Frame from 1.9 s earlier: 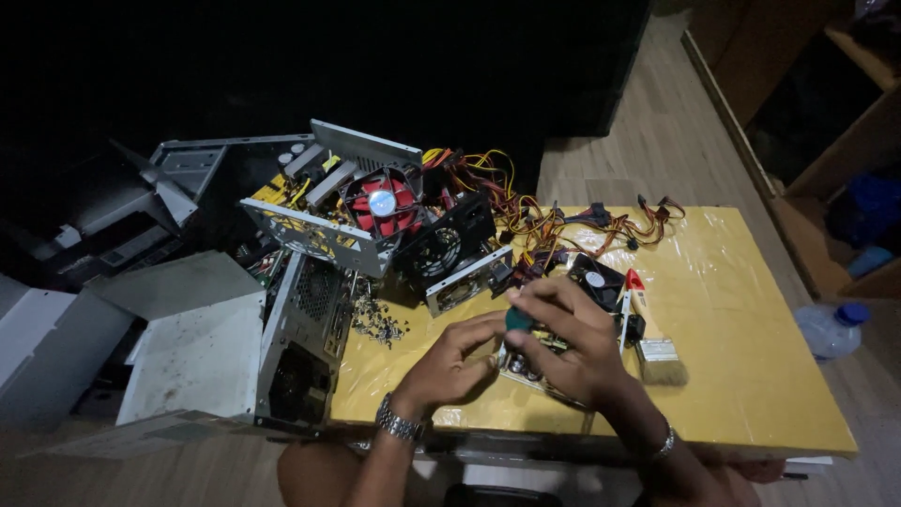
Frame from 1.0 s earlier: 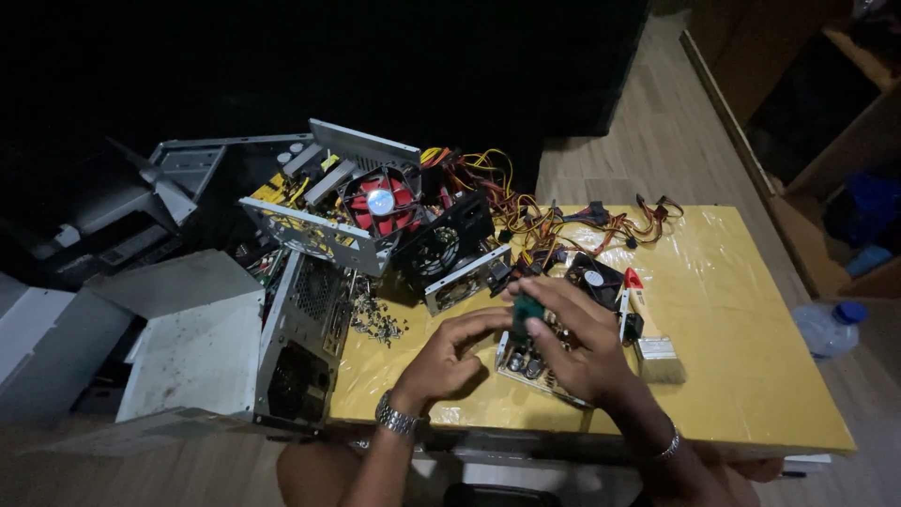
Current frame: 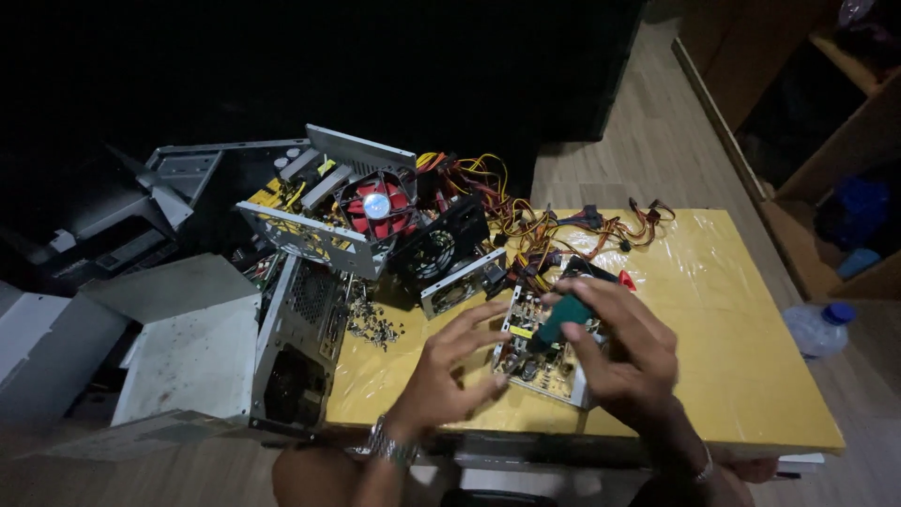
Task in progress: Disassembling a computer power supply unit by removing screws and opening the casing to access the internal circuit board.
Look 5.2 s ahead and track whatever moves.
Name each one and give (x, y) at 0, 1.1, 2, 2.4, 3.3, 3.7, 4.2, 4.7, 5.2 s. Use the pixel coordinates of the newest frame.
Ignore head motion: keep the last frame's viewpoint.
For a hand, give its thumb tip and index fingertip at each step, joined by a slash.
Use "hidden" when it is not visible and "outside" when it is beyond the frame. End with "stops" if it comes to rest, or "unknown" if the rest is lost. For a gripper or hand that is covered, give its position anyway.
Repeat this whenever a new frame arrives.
green-handled screwdriver: (555, 327) (661, 390) (563, 460) (689, 369) (618, 413) (732, 347) (618, 307) (626, 324) (626, 334)
open power supply tray with beige circuit board: (546, 352) (546, 352) (546, 352) (546, 352) (536, 348) (549, 330) (562, 323) (553, 323) (552, 323)
small black cooling fan: (587, 275) (587, 275) (587, 275) (587, 275) (604, 317) (611, 309) stops
left hand: (501, 385)/(514, 341) (539, 457)/(538, 457) (459, 461)/(452, 473) (397, 354)/(392, 358) (505, 425)/(521, 396) (505, 409)/(508, 364) (518, 386)/(509, 354) stops
right hand: (566, 332)/(575, 288) (713, 376)/(729, 346) (600, 477)/(578, 464) (669, 400)/(672, 396) (643, 448)/(639, 416) (723, 364)/(766, 317) (605, 335)/(621, 277) (615, 355)/(636, 292) (605, 373)/(639, 298)

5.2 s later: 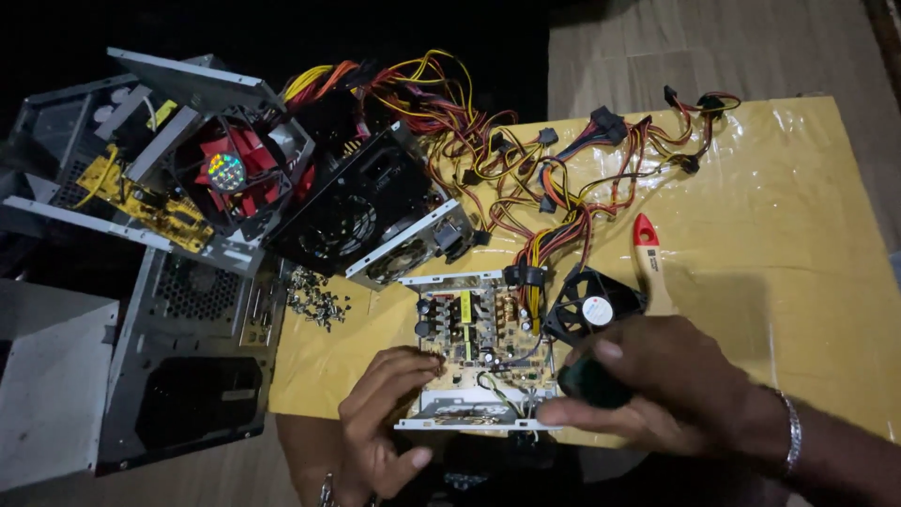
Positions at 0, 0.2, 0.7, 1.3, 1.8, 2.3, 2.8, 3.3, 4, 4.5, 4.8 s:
green-handled screwdriver: (586, 382) (569, 385) (558, 374) (571, 393) (552, 406) (563, 399) (561, 400) (563, 409) (570, 356) (569, 353) (565, 371)
left hand: (432, 449)/(438, 382) (455, 451)/(440, 393) (528, 426)/(534, 354) (539, 402)/(565, 367) (551, 412)/(553, 376) (560, 408)/(559, 354) (560, 418)/(554, 362) (560, 415)/(558, 350) (518, 419)/(516, 386) (498, 401)/(504, 380) (505, 400)/(503, 376)
right hand: (559, 420)/(601, 343) (549, 415)/(567, 350) (580, 399)/(563, 360) (567, 416)/(555, 368) (568, 458)/(535, 391) (567, 436)/(542, 373) (562, 424)/(550, 395) (568, 422)/(553, 386) (588, 381)/(562, 335) (580, 381)/(549, 327) (570, 392)/(555, 337)

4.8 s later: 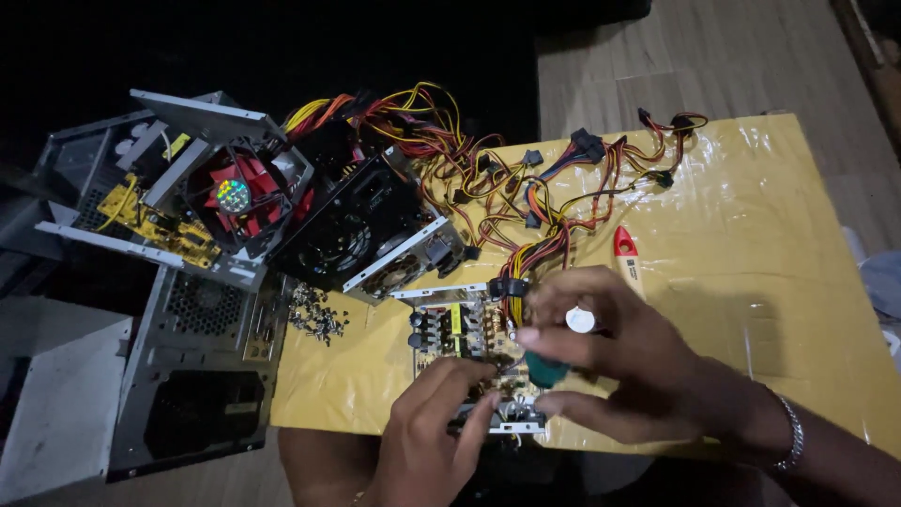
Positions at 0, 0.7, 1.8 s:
green-handled screwdriver: (543, 369) (552, 349) (553, 352)
left hand: (492, 402)/(491, 378) (501, 409)/(497, 377) (496, 394)/(511, 362)
right hand: (552, 391)/(531, 336) (560, 368)/(540, 321) (559, 380)/(539, 312)

